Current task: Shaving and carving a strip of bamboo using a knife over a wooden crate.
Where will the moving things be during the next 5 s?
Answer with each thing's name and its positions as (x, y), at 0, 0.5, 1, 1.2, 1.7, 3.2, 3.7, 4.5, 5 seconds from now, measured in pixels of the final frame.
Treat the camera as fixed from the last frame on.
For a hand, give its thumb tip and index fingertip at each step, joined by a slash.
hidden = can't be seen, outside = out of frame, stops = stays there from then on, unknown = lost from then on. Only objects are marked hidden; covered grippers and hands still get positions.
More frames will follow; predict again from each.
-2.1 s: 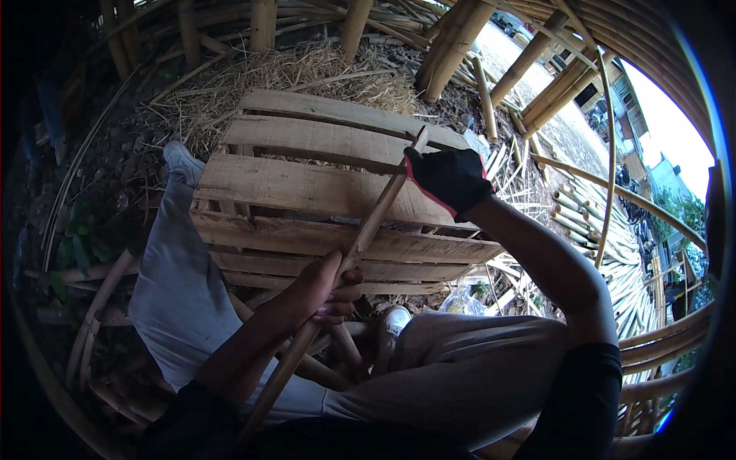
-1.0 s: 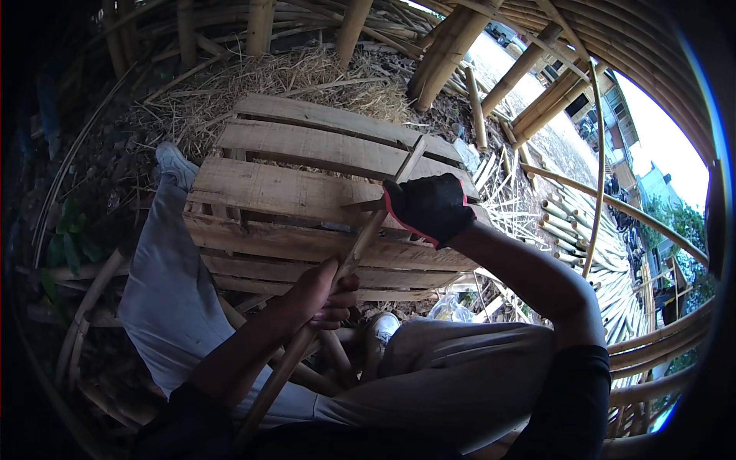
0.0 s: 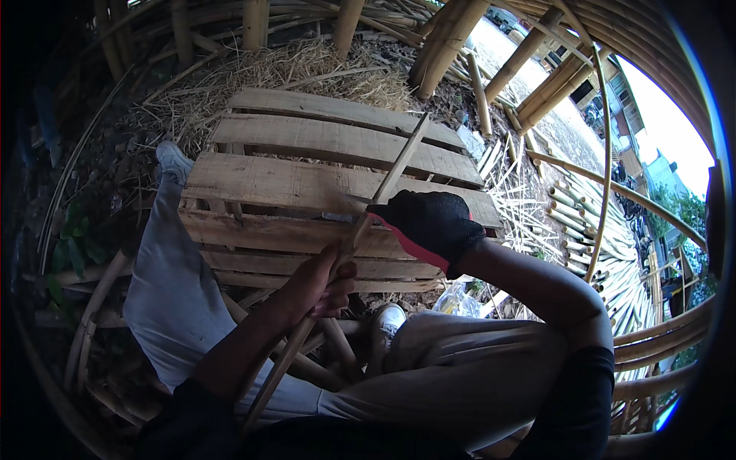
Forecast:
long bamboo strip: (345, 253) (343, 257) (345, 254) (342, 253) (346, 253) (349, 257) (357, 260) (358, 260) (349, 262)
small knife with purple handle: (373, 204) (386, 186) (377, 193) (392, 162) (389, 181) (435, 140) (388, 233) (374, 222) (394, 199)
left hand: (338, 235)/(341, 276) (335, 235)/(340, 276) (336, 236)/(342, 277) (332, 236)/(339, 275) (335, 237)/(339, 277) (344, 241)/(347, 279) (352, 247)/(355, 280) (354, 246)/(355, 281) (345, 239)/(353, 275)
right hand: (387, 214)/(389, 212) (390, 199)/(382, 194) (391, 188)/(393, 183) (396, 179)/(393, 174) (402, 159)/(413, 172) (446, 136)/(446, 154) (396, 224)/(405, 225) (390, 210)/(405, 218) (398, 194)/(404, 196)

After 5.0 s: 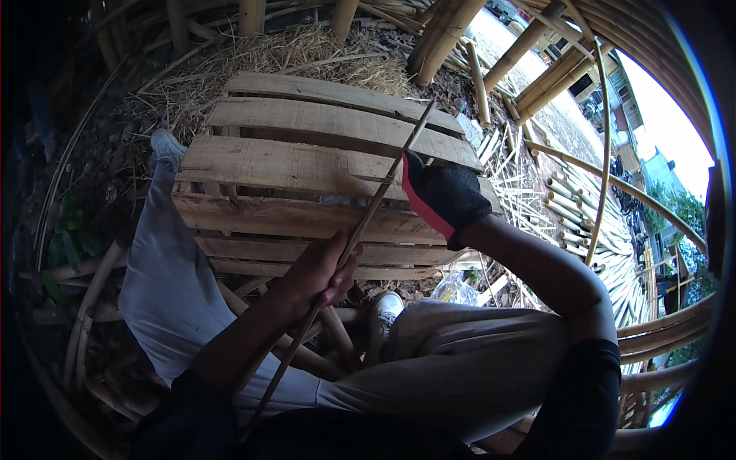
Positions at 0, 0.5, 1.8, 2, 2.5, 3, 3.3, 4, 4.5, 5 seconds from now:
small knife with purple handle: (396, 183) (395, 178) (381, 200) (388, 200) (414, 142) (392, 192) (383, 194) (391, 169) (407, 153) (414, 148)
right hand: (400, 178)/(406, 181) (414, 148)/(430, 174) (395, 216)/(402, 211) (401, 205)/(404, 200) (415, 163)/(421, 164) (404, 188)/(409, 187) (396, 194)/(406, 187) (403, 179)/(415, 175) (411, 165)/(427, 163) (431, 144)/(443, 144)

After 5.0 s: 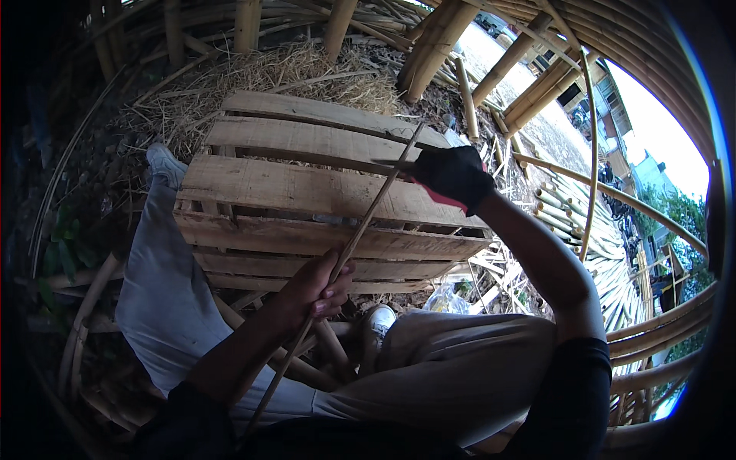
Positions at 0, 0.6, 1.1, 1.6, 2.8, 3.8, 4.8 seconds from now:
small knife with purple handle: (405, 167) (453, 137) (368, 213) (403, 142) (504, 135) (362, 223) (412, 143)
left hand: (337, 240)/(343, 275) (336, 240)/(340, 274) (333, 246)/(336, 274) (334, 244)/(330, 274) (337, 255)/(335, 285) (333, 241)/(338, 282) (336, 240)/(345, 279)
right hand: (421, 163)/(432, 162) (441, 154)/(450, 159) (367, 226)/(383, 214) (403, 147)/(426, 159) (500, 133)/(513, 153) (365, 236)/(376, 223) (422, 142)/(447, 153)

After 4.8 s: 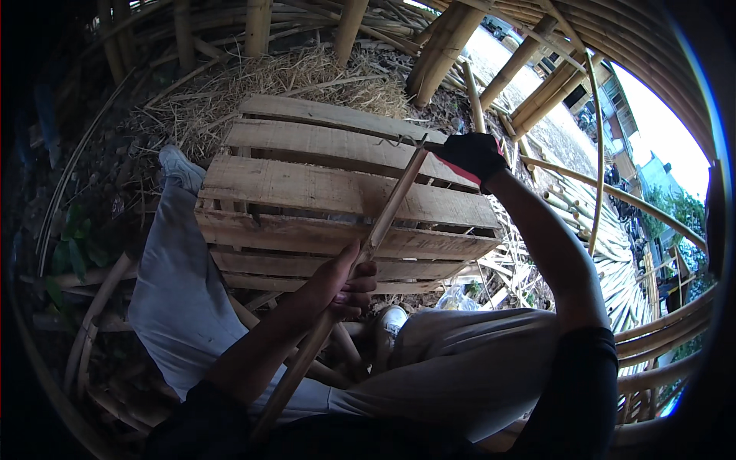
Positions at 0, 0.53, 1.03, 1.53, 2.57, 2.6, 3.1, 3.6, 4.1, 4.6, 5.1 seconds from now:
long bamboo strip: (362, 258) (350, 244) (315, 224) (303, 223) (316, 230) (316, 230) (346, 239) (344, 250) (342, 251) (348, 250) (353, 249)
small knife with purple handle: (427, 145) (499, 160) (423, 150) (425, 101) (418, 115) (416, 115) (376, 203) (375, 185) (383, 168) (378, 184) (424, 137)
left hand: (355, 240)/(364, 277) (341, 230)/(343, 270) (304, 208)/(310, 248) (291, 202)/(302, 243) (310, 209)/(318, 247) (311, 211)/(318, 249) (334, 226)/(338, 264) stops
right hand: (437, 145)/(461, 155) (499, 161)/(512, 181) (425, 154)/(427, 147) (434, 97)/(435, 106) (422, 120)/(427, 117) (423, 121)/(426, 120) (388, 218)/(380, 207) (397, 194)/(392, 188) (393, 180)/(395, 177) (396, 183)/(412, 179) (421, 150)/(438, 148)

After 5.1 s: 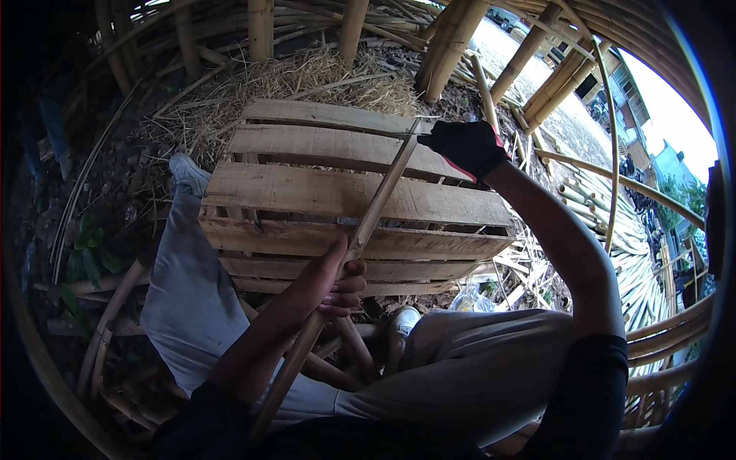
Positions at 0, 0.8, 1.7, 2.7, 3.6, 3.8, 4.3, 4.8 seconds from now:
long bamboo strip: (352, 253) (356, 252) (339, 246) (349, 252) (339, 249) stops
small knife with purple handle: (421, 136) hidden (425, 142) (364, 223) (358, 210) (359, 187) (389, 153) (396, 143)
left hand: (343, 231)/(352, 271) (346, 234)/(351, 274) (333, 227)/(341, 264) (348, 236)/(353, 268) (335, 226)/(341, 263) (331, 227)/(338, 264) (337, 227)/(343, 264) (329, 226)/(336, 263)
right hand: (418, 150)/(436, 147) (457, 121)/(466, 128) (450, 147)/(434, 134) (378, 223)/(396, 214) (373, 214)/(383, 203) (378, 183)/(390, 178) (403, 170)/(407, 164) (391, 171)/(394, 163)

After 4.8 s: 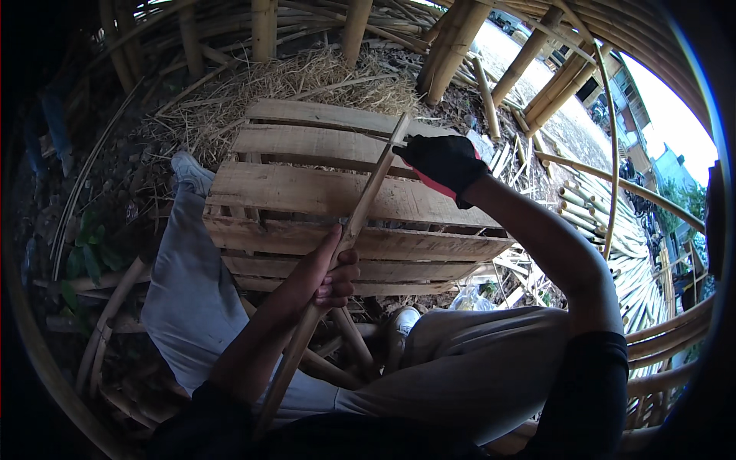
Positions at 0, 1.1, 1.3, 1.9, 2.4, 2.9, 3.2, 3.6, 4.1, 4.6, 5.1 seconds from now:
long bamboo strip: (343, 247) (344, 246) (342, 248) (354, 253) (351, 254) (351, 254) (349, 254) (351, 258) (359, 256) (357, 259) (343, 246)
small knife with purple handle: (400, 144) (418, 132) (414, 137) (384, 185) (392, 155) (377, 170) (371, 172) (370, 196) (388, 189) (385, 199) (437, 160)
left hand: (333, 225)/(339, 262) (336, 225)/(341, 260) (337, 230)/(344, 265) (344, 235)/(355, 270) (342, 235)/(351, 268) (345, 245)/(354, 269) (346, 247)/(355, 270) (345, 245)/(355, 274) (348, 239)/(355, 275) (367, 281)/(366, 267) (355, 261)/(353, 258)
right hand: (395, 171)/(398, 163) (421, 140)/(428, 135) (419, 147)/(427, 149) (395, 193)/(418, 224) (390, 164)/(413, 203) (379, 179)/(405, 214) (377, 189)/(397, 222) (378, 201)/(394, 223) (398, 203)/(394, 196) (403, 212)/(405, 203) (434, 154)/(404, 172)

